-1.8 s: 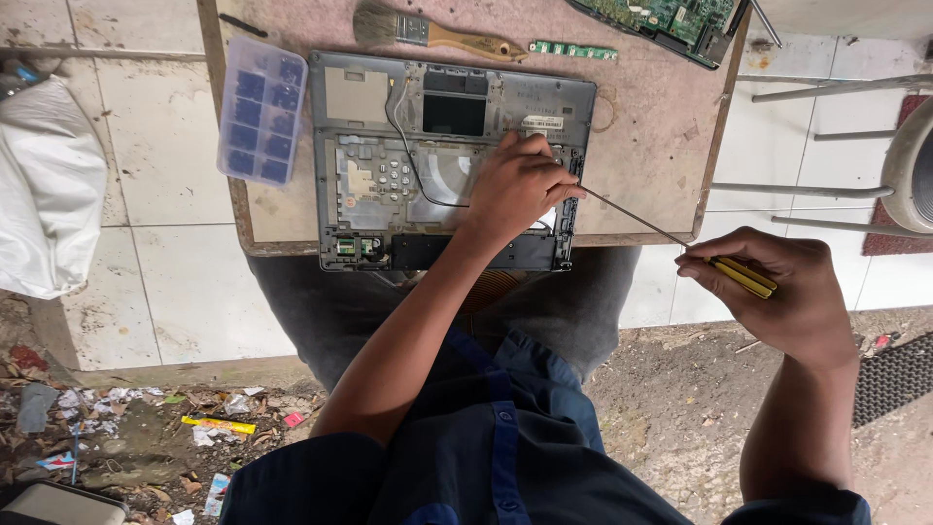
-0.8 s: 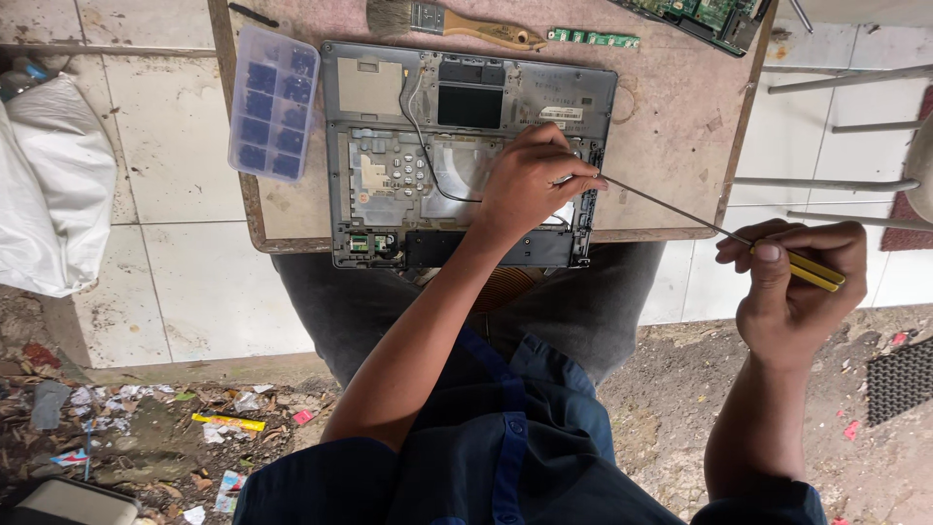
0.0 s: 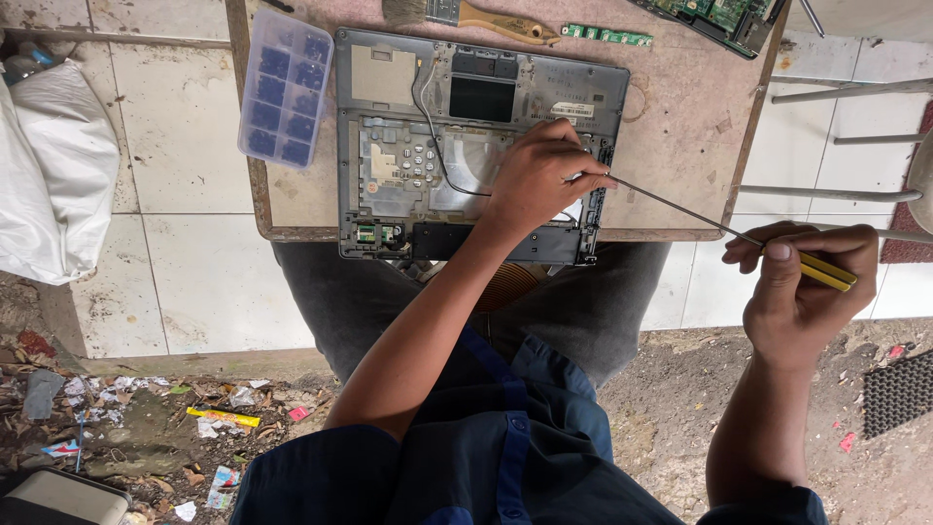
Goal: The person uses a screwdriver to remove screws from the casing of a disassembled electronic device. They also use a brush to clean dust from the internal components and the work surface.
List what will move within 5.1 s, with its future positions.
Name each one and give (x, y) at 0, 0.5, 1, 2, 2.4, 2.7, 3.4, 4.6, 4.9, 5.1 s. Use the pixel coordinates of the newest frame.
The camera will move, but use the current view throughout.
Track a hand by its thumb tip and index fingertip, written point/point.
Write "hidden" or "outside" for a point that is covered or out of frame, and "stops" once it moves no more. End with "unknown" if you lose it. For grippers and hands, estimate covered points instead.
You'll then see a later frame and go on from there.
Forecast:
long screwdriver with yellow and black handle: (746, 239) (734, 231) (735, 229) (737, 205) (732, 196) (728, 195) (734, 192) (744, 205) stops
left hand: (617, 187)/(605, 170) (614, 185)/(598, 171) (614, 183)/(599, 172) (602, 156)/(595, 161) (602, 157)/(595, 162) (601, 158)/(596, 161) (603, 156)/(598, 156) (610, 162)/(603, 166) stops
right hand: (783, 236)/(799, 245) (754, 227)/(776, 238) (756, 225)/(778, 236) (759, 199)/(784, 214) (753, 188)/(780, 205) (746, 188)/(774, 204) (756, 181)/(783, 198) (774, 193)/(799, 210) (770, 195)/(795, 211) (757, 202)/(787, 212)

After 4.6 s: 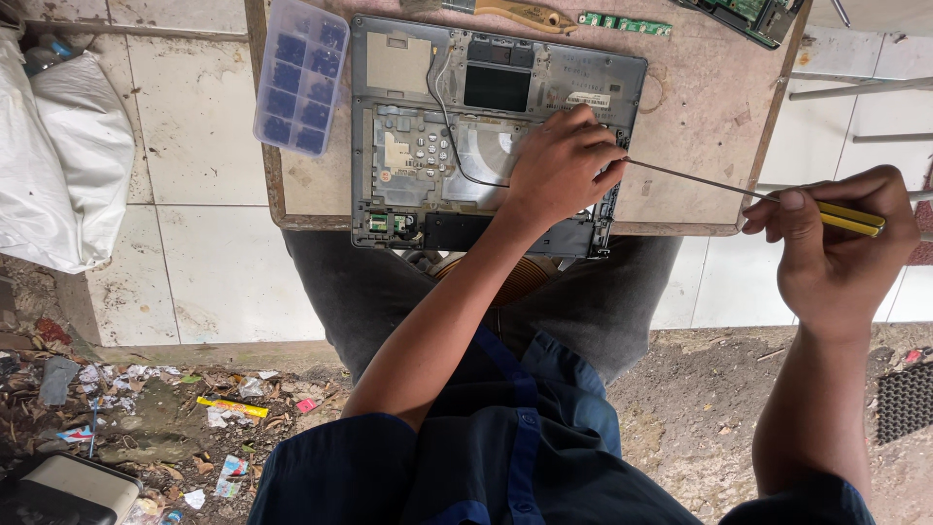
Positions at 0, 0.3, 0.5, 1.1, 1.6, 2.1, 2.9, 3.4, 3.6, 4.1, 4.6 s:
long screwdriver with yellow and black handle: (764, 197) (763, 198) (757, 199) (751, 206) (750, 209) (760, 204) (764, 197) (763, 192) (761, 188) (753, 183) (749, 181)
left hand: (625, 154)/(617, 158) (621, 152)/(613, 161) (625, 154)/(613, 159) (627, 157)/(611, 159) (619, 154)/(610, 160) (627, 163)/(608, 162) (629, 158)/(613, 162) (625, 155)/(628, 141) (624, 153)/(609, 158) stops
right hand: (796, 184)/(822, 202) (791, 186)/(817, 202) (777, 193)/(808, 204) (762, 210)/(796, 214) (759, 217)/(791, 217) (775, 215)/(801, 209) (792, 189)/(817, 206) (798, 188)/(819, 204) (791, 183)/(813, 201) (780, 176)/(803, 195) (773, 173)/(800, 192)

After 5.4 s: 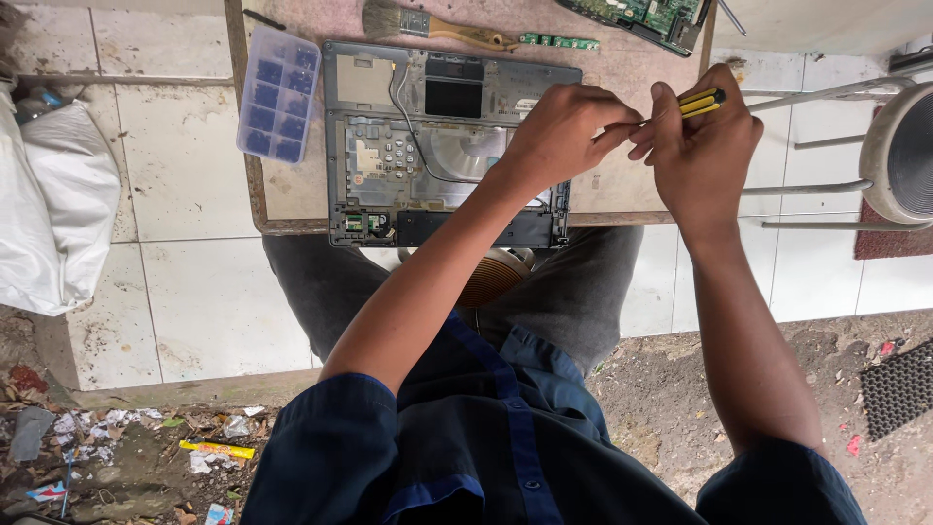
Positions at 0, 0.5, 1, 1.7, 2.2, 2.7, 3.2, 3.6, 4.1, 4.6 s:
long screwdriver with yellow and black handle: (682, 109) (679, 110) (660, 109) (660, 114) (643, 121) (650, 114) (669, 110) (667, 112) (669, 111) (658, 116)
left hand: (638, 126)/(633, 134) (637, 135)/(621, 133) (627, 132)/(603, 139) (648, 136)/(594, 141) (626, 131)/(610, 148) (626, 134)/(609, 148) (650, 127)/(627, 141) (648, 129)/(626, 143) (650, 128)/(629, 143) (646, 127)/(620, 139)
right hand: (657, 84)/(680, 114) (654, 100)/(686, 105) (654, 112)/(660, 88) (642, 118)/(650, 95) (650, 123)/(649, 100) (649, 109)/(650, 84) (676, 91)/(679, 80) (675, 97)/(676, 80) (677, 95)/(682, 73) (668, 87)/(673, 85)

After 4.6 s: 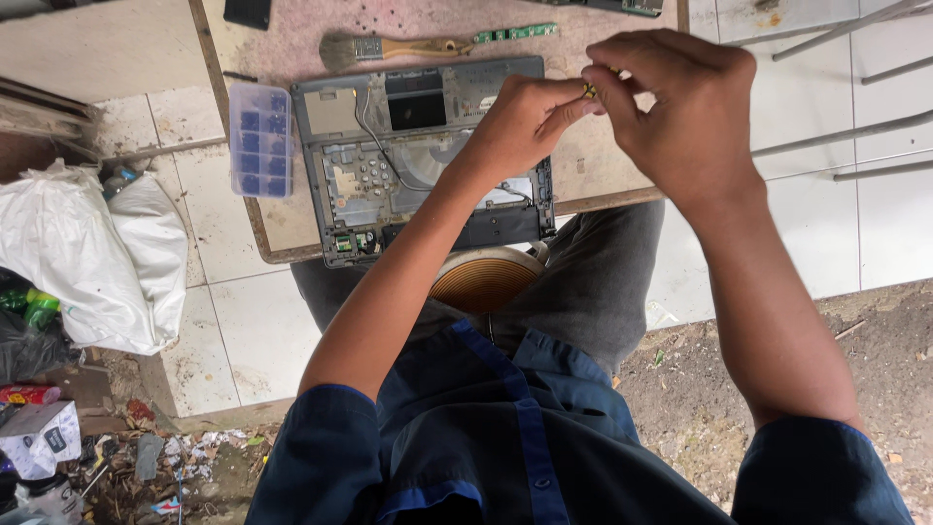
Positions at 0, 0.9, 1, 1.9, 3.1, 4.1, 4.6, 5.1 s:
long screwdriver with yellow and black handle: (590, 90) (584, 65) (584, 66) (577, 77) (592, 78) (595, 76) (595, 80) (598, 73)
left hand: (598, 102)/(578, 119) (569, 96)/(563, 120) (569, 99)/(564, 121) (564, 107)/(580, 111) (566, 108)/(597, 101) (567, 109)/(591, 104) (568, 110)/(595, 109) (574, 106)/(571, 126)
right hand: (595, 59)/(596, 55) (572, 68)/(575, 56) (560, 70)/(584, 56) (580, 70)/(570, 47) (590, 57)/(598, 44) (593, 57)/(601, 45) (593, 58)/(602, 44) (597, 56)/(607, 38)

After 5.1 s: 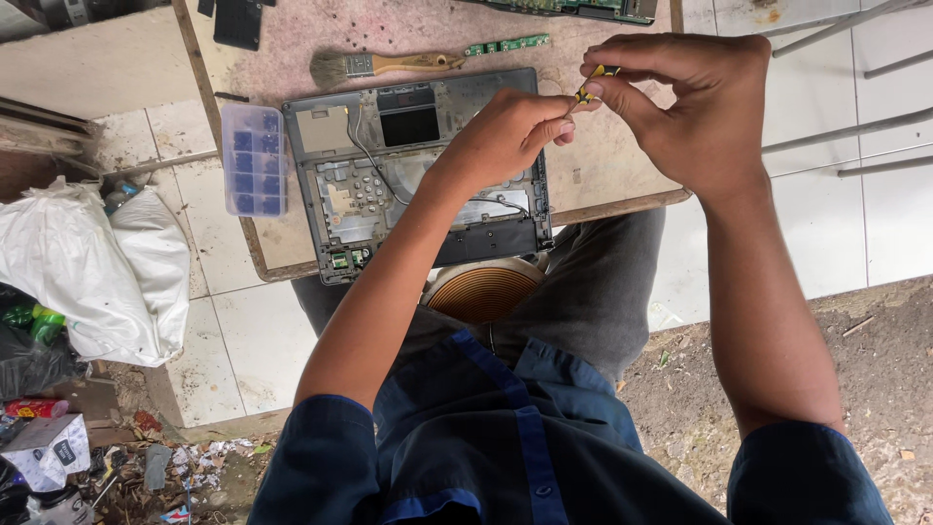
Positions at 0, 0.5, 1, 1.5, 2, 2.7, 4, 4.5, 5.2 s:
long screwdriver with yellow and black handle: (586, 92) (582, 96) (580, 96) (582, 97) (586, 97) (590, 119) (564, 118) (573, 135) (576, 138)
left hand: (565, 121)/(563, 140) (564, 120)/(564, 137) (563, 122)/(564, 138) (563, 120)/(569, 138) (568, 121)/(565, 142) (582, 129)/(572, 138) (546, 125)/(565, 139) (558, 129)/(567, 144) (544, 138)/(565, 151)
right hand: (585, 75)/(594, 57) (580, 80)/(591, 61) (579, 78)/(591, 61) (579, 76)/(593, 61) (581, 76)/(597, 63) (580, 91)/(617, 98) (547, 96)/(573, 88) (628, 122)/(619, 137) (633, 142)/(633, 161)

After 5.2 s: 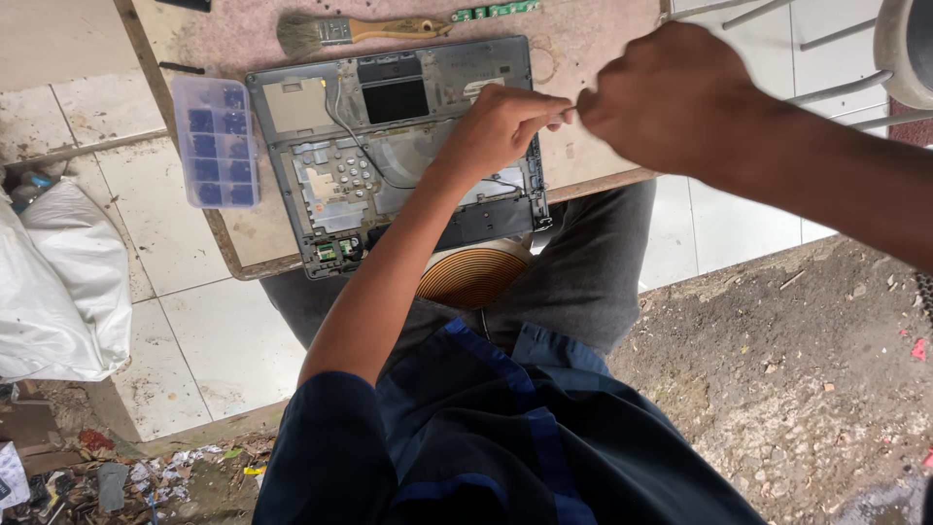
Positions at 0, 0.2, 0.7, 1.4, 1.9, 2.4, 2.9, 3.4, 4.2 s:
long screwdriver with yellow and black handle: (576, 106) (576, 102) hidden hidden (587, 90) (582, 90) hidden hidden (669, 205)
left hand: (538, 108)/(561, 121) (542, 105)/(565, 118) (567, 98)/(574, 111) (574, 95)/(561, 110) (582, 105)/(569, 106) (570, 101)/(555, 115) (541, 98)/(525, 110) (530, 81)/(531, 66) (558, 57)/(560, 69)
right hand: (637, 110)/(635, 130) (622, 110)/(616, 99) (638, 80)/(628, 88) (619, 63)/(629, 87) (617, 84)/(625, 111) (655, 74)/(654, 100) (613, 92)/(605, 95) unknown

